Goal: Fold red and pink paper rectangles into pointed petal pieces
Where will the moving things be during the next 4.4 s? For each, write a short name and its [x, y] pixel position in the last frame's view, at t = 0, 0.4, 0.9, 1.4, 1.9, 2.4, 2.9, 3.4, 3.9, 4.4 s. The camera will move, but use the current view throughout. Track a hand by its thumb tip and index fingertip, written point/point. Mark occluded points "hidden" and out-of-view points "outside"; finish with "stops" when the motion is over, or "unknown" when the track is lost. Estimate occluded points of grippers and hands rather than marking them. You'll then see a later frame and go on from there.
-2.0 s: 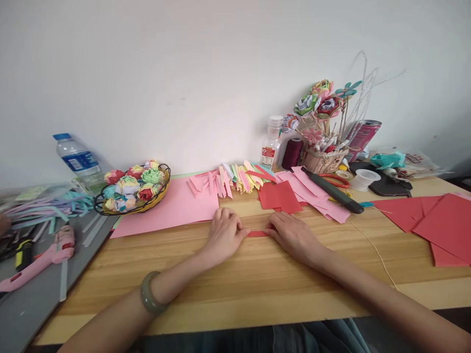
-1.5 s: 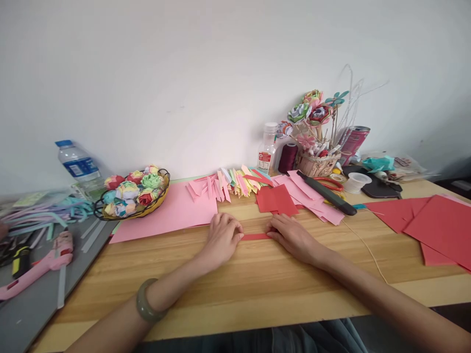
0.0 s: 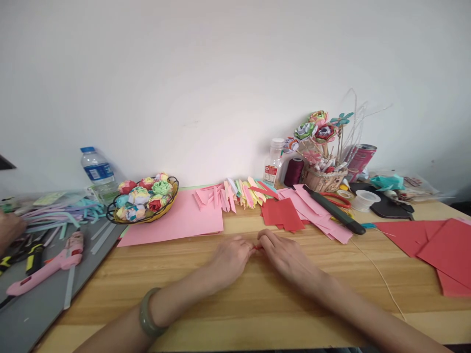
narrow folded red paper petal: [256, 248] [257, 247] [259, 250] [263, 246] [264, 246] [260, 244] [264, 223] [245, 177] [238, 187] [244, 183]
narrow folded red paper petal: [263, 191] [263, 191] [263, 191] [263, 191] [263, 191] [263, 191] [263, 191] [265, 191] [260, 178] [265, 195]
left hand: [251, 248]/[251, 257] [244, 249]/[253, 252] [252, 249]/[248, 255] [247, 247]/[253, 246] [245, 245]/[246, 244] [241, 240]/[241, 245] [238, 223]/[240, 227] [235, 182]/[232, 177] [237, 196]/[236, 201] [235, 195]/[235, 199]
right hand: [265, 246]/[263, 253] [269, 249]/[265, 259] [265, 249]/[265, 256] [272, 249]/[264, 249] [277, 247]/[273, 254] [275, 244]/[282, 255] [280, 223]/[274, 229] [272, 194]/[273, 188] [265, 187]/[267, 182] [262, 186]/[264, 181]

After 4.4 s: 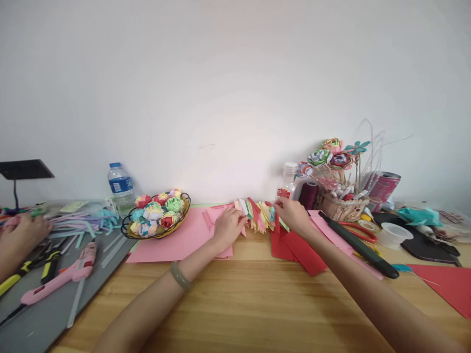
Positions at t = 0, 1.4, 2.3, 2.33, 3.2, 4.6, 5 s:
red paper rectangle: hidden [297, 249] [280, 266] [280, 267] [280, 288] [280, 293] [279, 300]
light blue folded paper petal: [272, 212] [282, 226] [253, 208] stops
left hand: [245, 218]/[245, 221] [283, 245]/[277, 248] [280, 265]/[275, 270] [278, 269]/[273, 275] [266, 289]/[266, 278] [270, 300]/[271, 290] [277, 310]/[273, 309]
right hand: [273, 209]/[275, 204] [302, 243]/[302, 240] [289, 273]/[287, 280] [288, 278]/[286, 285] [297, 286]/[290, 286] [299, 289]/[299, 298] [283, 305]/[282, 314]

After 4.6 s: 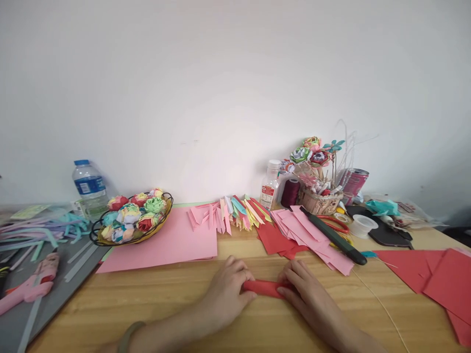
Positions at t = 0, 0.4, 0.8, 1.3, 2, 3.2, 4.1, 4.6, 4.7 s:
red paper rectangle: [263, 288] [262, 296] [265, 295] [265, 293] [267, 296] [250, 281] [256, 271] [258, 274] [260, 268]
left hand: [254, 296]/[255, 286] [261, 306]/[257, 305] [258, 298]/[257, 301] [252, 293]/[250, 291] [247, 293]/[245, 293] [252, 281]/[249, 291] [252, 274]/[244, 269] [250, 269]/[251, 273] [254, 278]/[249, 273]
right hand: [281, 283]/[281, 291] [266, 300]/[265, 309] [276, 296]/[279, 306] [277, 288]/[285, 295] [285, 288]/[287, 292] [268, 263]/[261, 264] [271, 267]/[269, 255] [273, 269]/[275, 260] [275, 266]/[277, 258]

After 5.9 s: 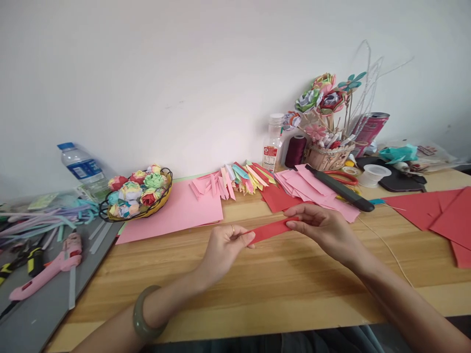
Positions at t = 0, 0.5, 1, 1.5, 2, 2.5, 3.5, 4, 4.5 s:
left hand: [253, 232]/[253, 246] [257, 235]/[256, 244] [254, 233]/[255, 249] [254, 241]/[257, 236] [249, 241]/[257, 244] [254, 243]/[272, 238] [265, 246]/[272, 238] [265, 247]/[273, 236] [275, 248]/[279, 234]
right hand: [287, 224]/[284, 218] [287, 222]/[285, 213] [287, 221]/[285, 216] [282, 227]/[283, 231] [283, 223]/[279, 227] [282, 221]/[283, 228] [282, 219]/[279, 221] [303, 244]/[280, 230] [299, 245]/[278, 232]

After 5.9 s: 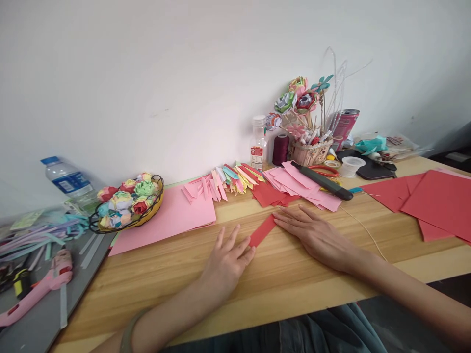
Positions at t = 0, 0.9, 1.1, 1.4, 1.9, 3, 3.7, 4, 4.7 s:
left hand: [243, 256]/[255, 250] [280, 242]/[270, 221] [266, 230]/[268, 226] [268, 232]/[267, 236] [247, 232]/[261, 237] [246, 244]/[250, 243] [243, 258]/[250, 249] [241, 257]/[250, 244] [241, 259]/[248, 249]
right hand: [296, 231]/[272, 221] [287, 239]/[277, 222] [294, 233]/[281, 222] [292, 238]/[273, 229] [274, 244]/[270, 247] [259, 243]/[259, 248] [259, 235]/[261, 243] [259, 236]/[263, 244] [260, 240]/[258, 245]

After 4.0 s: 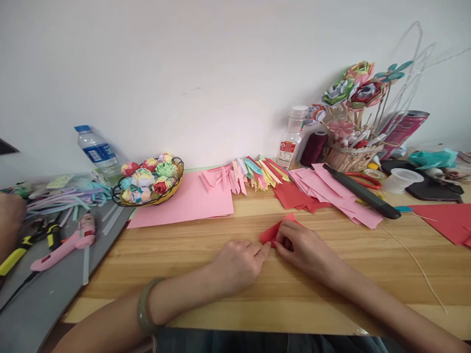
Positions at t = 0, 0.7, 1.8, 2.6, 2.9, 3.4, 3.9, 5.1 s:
red paper rectangle: [278, 230] [279, 232] [290, 248] [289, 251] [289, 253] [290, 256] [291, 256] [270, 235]
left hand: [257, 257]/[268, 246] [257, 259]/[264, 250] [260, 243]/[270, 236] [256, 241]/[271, 237] [261, 243]/[272, 237] [262, 244]/[275, 238] [261, 244]/[273, 238] [263, 249]/[268, 243]
right hand: [279, 240]/[283, 249] [280, 244]/[277, 248] [279, 227]/[276, 226] [278, 230]/[278, 235] [278, 232]/[279, 239] [279, 237]/[281, 242] [282, 237]/[273, 236] [278, 258]/[274, 241]

